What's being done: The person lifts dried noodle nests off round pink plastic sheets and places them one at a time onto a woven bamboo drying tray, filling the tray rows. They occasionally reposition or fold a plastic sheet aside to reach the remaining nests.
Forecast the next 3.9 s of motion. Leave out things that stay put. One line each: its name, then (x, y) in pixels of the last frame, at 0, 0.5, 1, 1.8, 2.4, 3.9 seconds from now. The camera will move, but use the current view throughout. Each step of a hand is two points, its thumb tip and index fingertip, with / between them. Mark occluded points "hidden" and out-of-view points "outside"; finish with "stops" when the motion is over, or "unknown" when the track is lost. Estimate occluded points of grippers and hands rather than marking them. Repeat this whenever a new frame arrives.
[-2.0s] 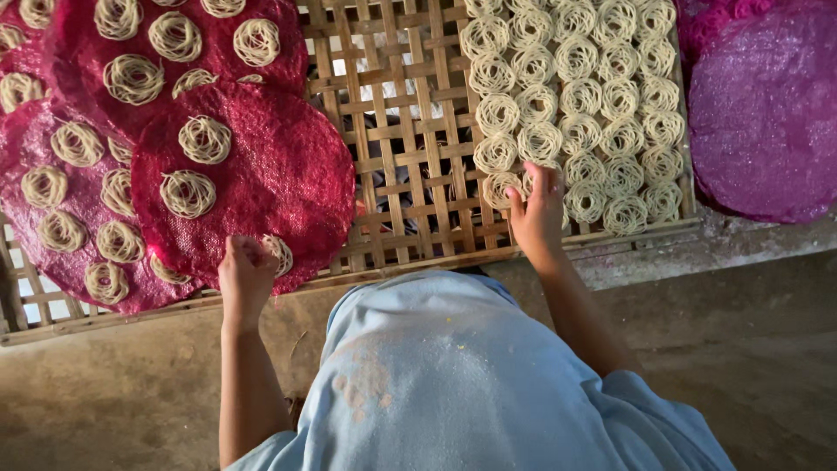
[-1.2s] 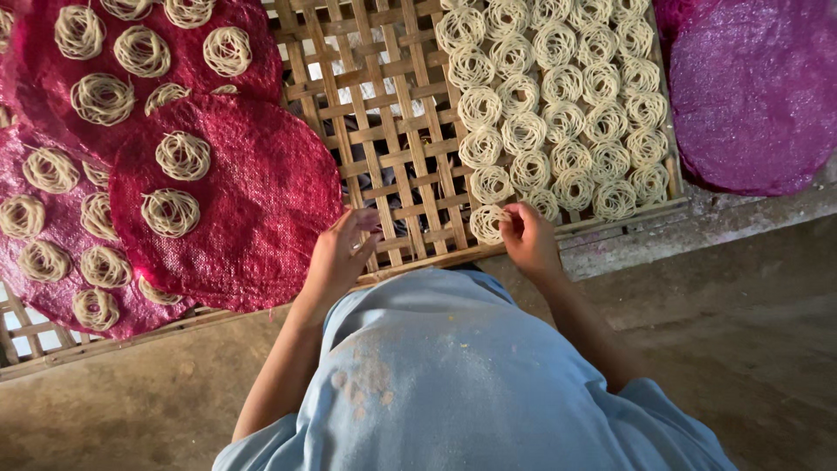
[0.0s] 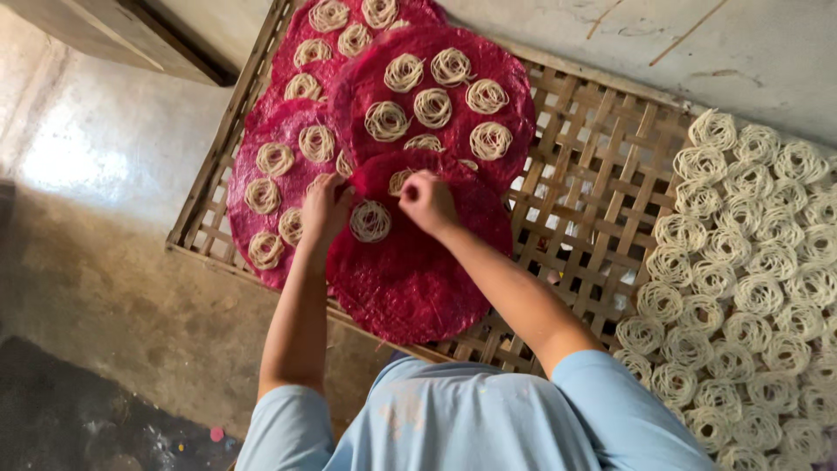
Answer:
round pink plastic sheet: (416, 249) (424, 239) (425, 237) (450, 238) (435, 239) outside
dried noodle nest: (404, 183) (620, 135) (679, 118) stops
dried noodle nest: (370, 221) (370, 221) (370, 221) (481, 223) (656, 153) (663, 154)
left hand: (353, 185)/(346, 177) (353, 182)/(348, 171) (341, 204)/(331, 191) (388, 207)/(390, 197) (355, 214)/(352, 203) (455, 177)/(449, 166)
right hand: (405, 187)/(406, 186) (616, 120)/(634, 98) (681, 113)/(701, 87) (513, 213)/(505, 206) (665, 149)/(679, 129) unknown

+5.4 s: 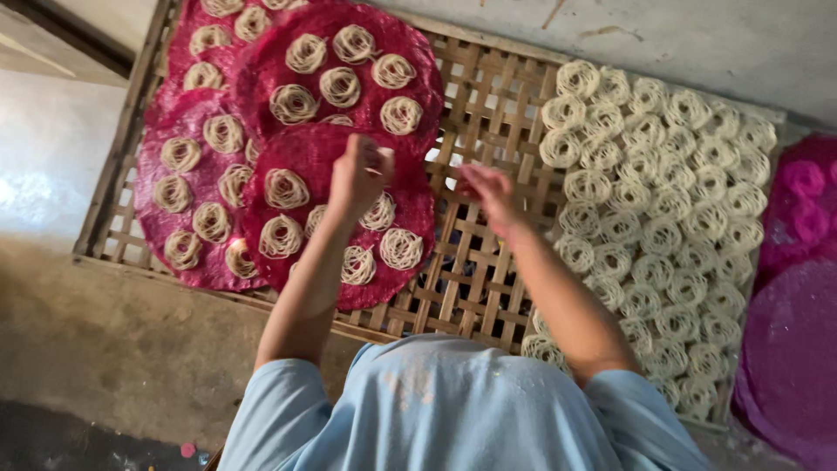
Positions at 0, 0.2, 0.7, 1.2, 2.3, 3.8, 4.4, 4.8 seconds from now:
dried noodle nest: (379, 162) (462, 193) (548, 175) (547, 183) (551, 188) stops
dried noodle nest: (377, 211) (377, 211) (377, 211) (383, 208) (549, 221) stops
dried noodle nest: (400, 249) (400, 249) (400, 249) (400, 249) (421, 266) (533, 261) stops
dried noodle nest: (356, 264) (356, 264) (356, 264) (356, 264) (356, 264) (507, 288) (522, 293) (522, 293)
dried noodle nest: (318, 222) (318, 222) (318, 222) (318, 222) (318, 222) (318, 222) (331, 228) (428, 293)
left hand: (393, 158)/(375, 144) (440, 212)/(435, 184) (370, 198)/(360, 189) (396, 206)/(391, 198) (437, 267)/(431, 251) (369, 256)/(370, 233) (329, 223)/(327, 211) (375, 310)/(378, 285)
right hand: (476, 166)/(464, 164) (473, 182)/(464, 178) (551, 163)/(550, 154) (540, 181)/(544, 172) (496, 242)/(489, 242) (513, 278)/(511, 269) (458, 289)/(461, 273) (445, 293)/(444, 280)

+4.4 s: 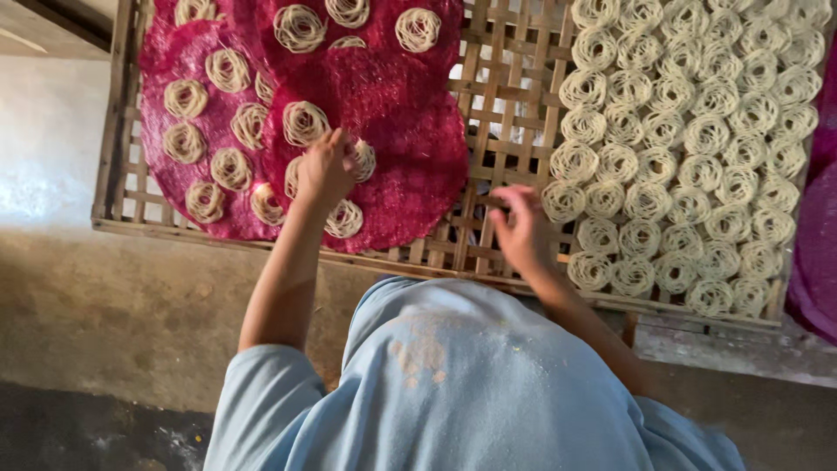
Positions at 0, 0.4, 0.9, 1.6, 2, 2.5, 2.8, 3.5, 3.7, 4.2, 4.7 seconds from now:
round pink plastic sheet: (366, 154) (366, 154) (366, 154) (366, 154) (366, 154) (366, 154) (366, 154) (389, 145) (374, 110) (367, 92) (371, 109)
dried noodle nest: (356, 160) (463, 220) (554, 238) stops
dried noodle nest: (341, 217) (341, 217) (345, 221) (537, 268) (555, 274) stops
dried noodle nest: (305, 123) (305, 123) (305, 123) (305, 123) (305, 123) (305, 123) (305, 123) (345, 120) (370, 112) (551, 7) outside
left hand: (350, 159)/(346, 146) (413, 238)/(413, 212) (339, 216)/(332, 203) (447, 286)/(443, 269) (344, 212)/(334, 198) (304, 141)/(291, 126) (290, 153)/(278, 131) (319, 130)/(318, 128) (332, 105)/(331, 108) (289, 39)/(284, 31) (294, 134)/(292, 130)
right hand: (493, 211)/(496, 193) (478, 220)/(474, 209) (557, 239)/(578, 222) (543, 261)/(541, 246) (556, 269)/(573, 248) (548, 278)/(540, 262) (551, 292)/(544, 281) (334, 140)/(353, 119) (356, 113)/(365, 108) outside outside

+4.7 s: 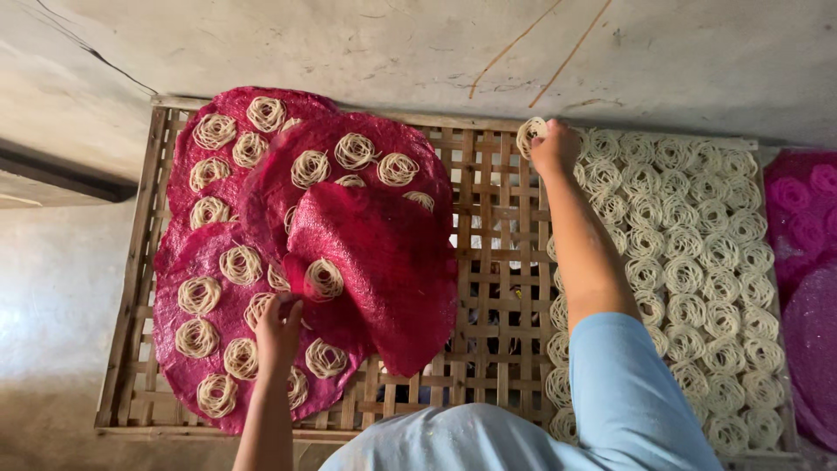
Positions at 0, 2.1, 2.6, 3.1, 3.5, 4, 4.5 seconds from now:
round pink plastic sheet: (373, 275) (491, 273) outside hidden hidden hidden hidden
dried noodle nest: hidden (392, 251) (392, 251) (392, 251) (394, 250) (430, 270) (528, 200)
left hand: (299, 302)/(296, 296) (488, 321)/(491, 294) (395, 301)/(399, 282) (360, 236)/(356, 218) (389, 237)/(380, 223) (431, 275)/(426, 265) (416, 205)/(418, 184)
right hand: (536, 130)/(548, 118) (537, 251)/(526, 247) outside unknown

